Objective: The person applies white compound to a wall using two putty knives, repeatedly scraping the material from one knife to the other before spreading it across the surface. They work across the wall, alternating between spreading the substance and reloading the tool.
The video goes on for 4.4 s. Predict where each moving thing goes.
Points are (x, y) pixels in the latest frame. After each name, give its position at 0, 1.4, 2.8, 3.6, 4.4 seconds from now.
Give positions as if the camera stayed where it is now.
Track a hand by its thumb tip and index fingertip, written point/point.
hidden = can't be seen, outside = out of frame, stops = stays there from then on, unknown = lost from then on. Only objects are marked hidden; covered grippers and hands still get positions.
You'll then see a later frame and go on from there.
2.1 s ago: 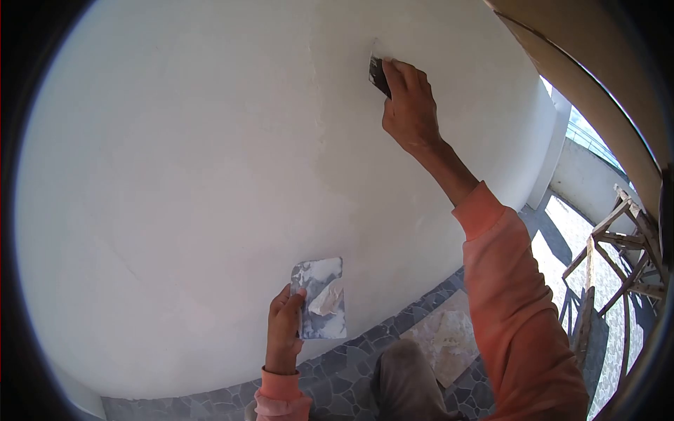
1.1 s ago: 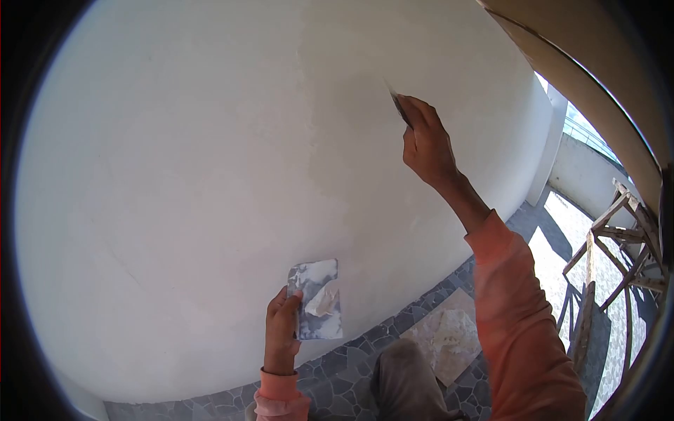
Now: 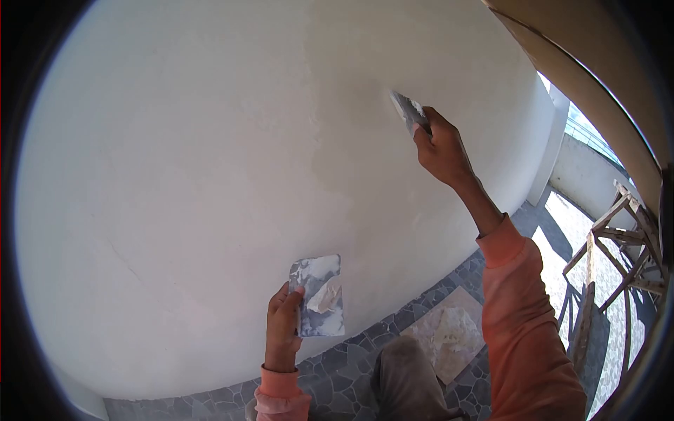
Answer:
black-gripped putty knife: (410, 113) (301, 160) (401, 78) (344, 119) (381, 103)
right hand: (417, 124)/(413, 117) (304, 173)/(290, 145) (406, 102)/(403, 72) (354, 134)/(342, 105) (390, 130)/(384, 94)

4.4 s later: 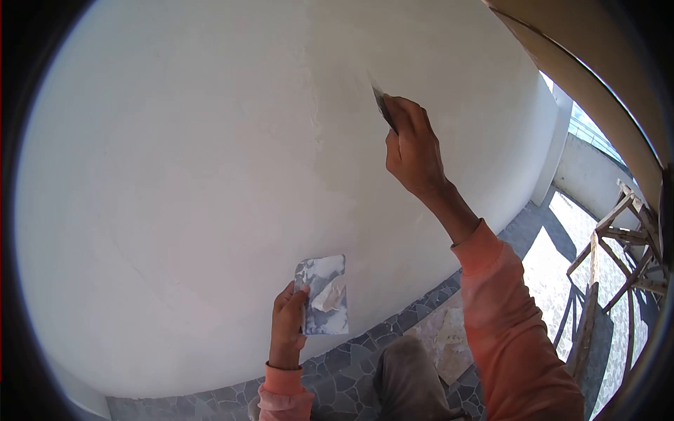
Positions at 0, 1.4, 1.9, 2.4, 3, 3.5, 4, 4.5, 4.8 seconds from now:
black-gripped putty knife: (383, 106) (333, 307) (406, 279) (359, 287) (377, 254) outside outside outside (371, 9)
left hand: (307, 289)/(316, 277) (301, 287)/(316, 278) (303, 287)/(315, 277) (303, 291)/(316, 283) (298, 286)/(313, 279) stops
right hand: (392, 133)/(386, 98) (360, 307)/(329, 300) (425, 281)/(395, 280) (371, 300)/(347, 304) (396, 243)/(374, 248) (410, 6)/outside outside outside (390, 21)/outside

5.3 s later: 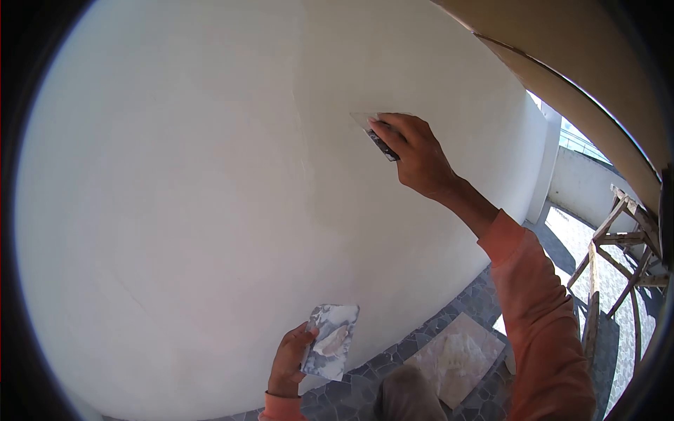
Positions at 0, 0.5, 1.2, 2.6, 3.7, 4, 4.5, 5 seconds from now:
black-gripped putty knife: (378, 135) (372, 18) (374, 130) (385, 11) (368, 83) (414, 19) (390, 41) (399, 41)
right hand: (400, 143)/(371, 123) (392, 33)/(368, 13) (398, 136)/(372, 118) (404, 30)/(386, 5) (397, 90)/(368, 67) (417, 33)/(411, 19) (411, 58)/(388, 36) (413, 59)/(397, 34)

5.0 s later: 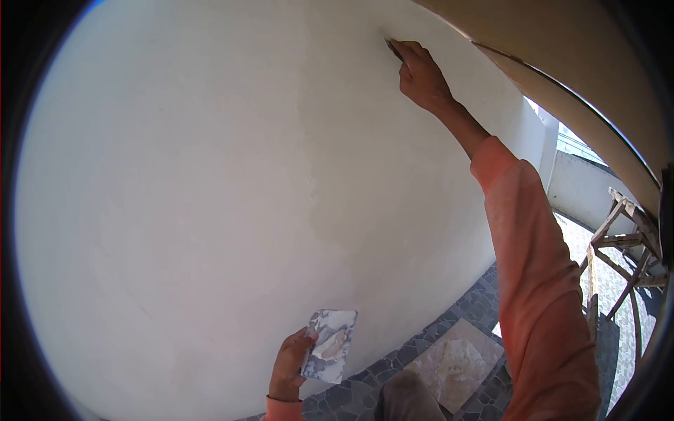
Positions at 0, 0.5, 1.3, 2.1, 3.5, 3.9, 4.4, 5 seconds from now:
black-gripped putty knife: (394, 48) (421, 90) (390, 104) (407, 84) (385, 123) (424, 106) (436, 85) (388, 158)
right hand: (408, 66)/(392, 41) (429, 103)/(419, 82) (401, 129)/(392, 96) (417, 100)/(404, 80) (400, 145)/(390, 114) (425, 126)/(426, 113) (437, 99)/(435, 96) (410, 172)/(388, 146)

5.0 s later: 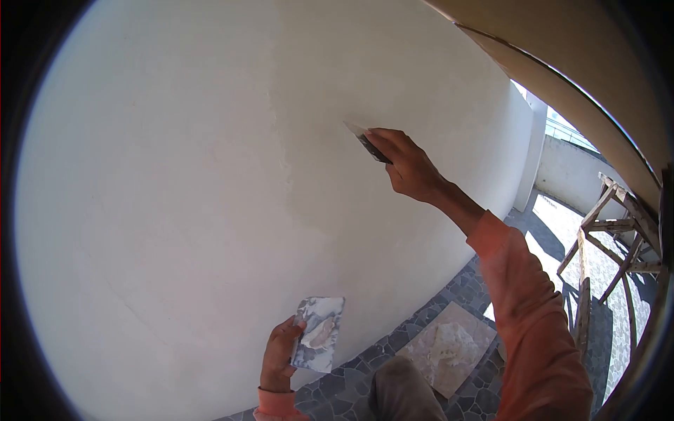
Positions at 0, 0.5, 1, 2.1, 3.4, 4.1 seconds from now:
black-gripped putty knife: (369, 142) (381, 231) (333, 342) (372, 324) (373, 334) (364, 9)
blue-gray metal putty knife: (318, 334) (319, 329) (317, 314) (323, 326) stops
left hand: (302, 325)/(313, 315) (302, 324)/(313, 316) (298, 325)/(313, 316) (305, 320)/(312, 313) (298, 324)/(308, 333) (296, 324)/(307, 325)
right hand: (391, 155)/(367, 130) (391, 250)/(380, 238) (348, 356)/(320, 347) (388, 327)/(369, 322) (389, 328)/(366, 331) (382, 18)/(378, 14)

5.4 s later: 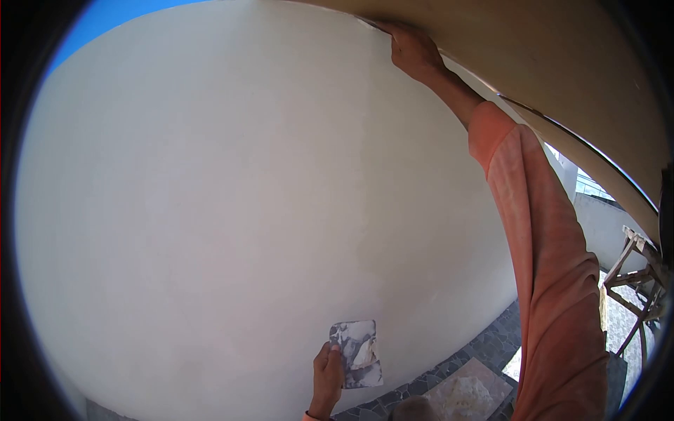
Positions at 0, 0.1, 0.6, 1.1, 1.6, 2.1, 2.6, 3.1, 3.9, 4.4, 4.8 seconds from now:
black-gripped putty knife: (377, 25) (374, 24) (370, 27) (360, 60) (372, 104) (409, 225) (382, 354) (383, 357) (393, 78) (372, 60) (367, 89)
right hand: (394, 34)/(375, 19) (393, 34)/(374, 19) (397, 42)/(376, 23) (379, 78)/(364, 54) (398, 116)/(377, 95) (425, 231)/(411, 217) (400, 357)/(380, 356) (407, 351)/(383, 359) (417, 87)/(402, 74) (399, 75)/(374, 56) (392, 105)/(370, 83)

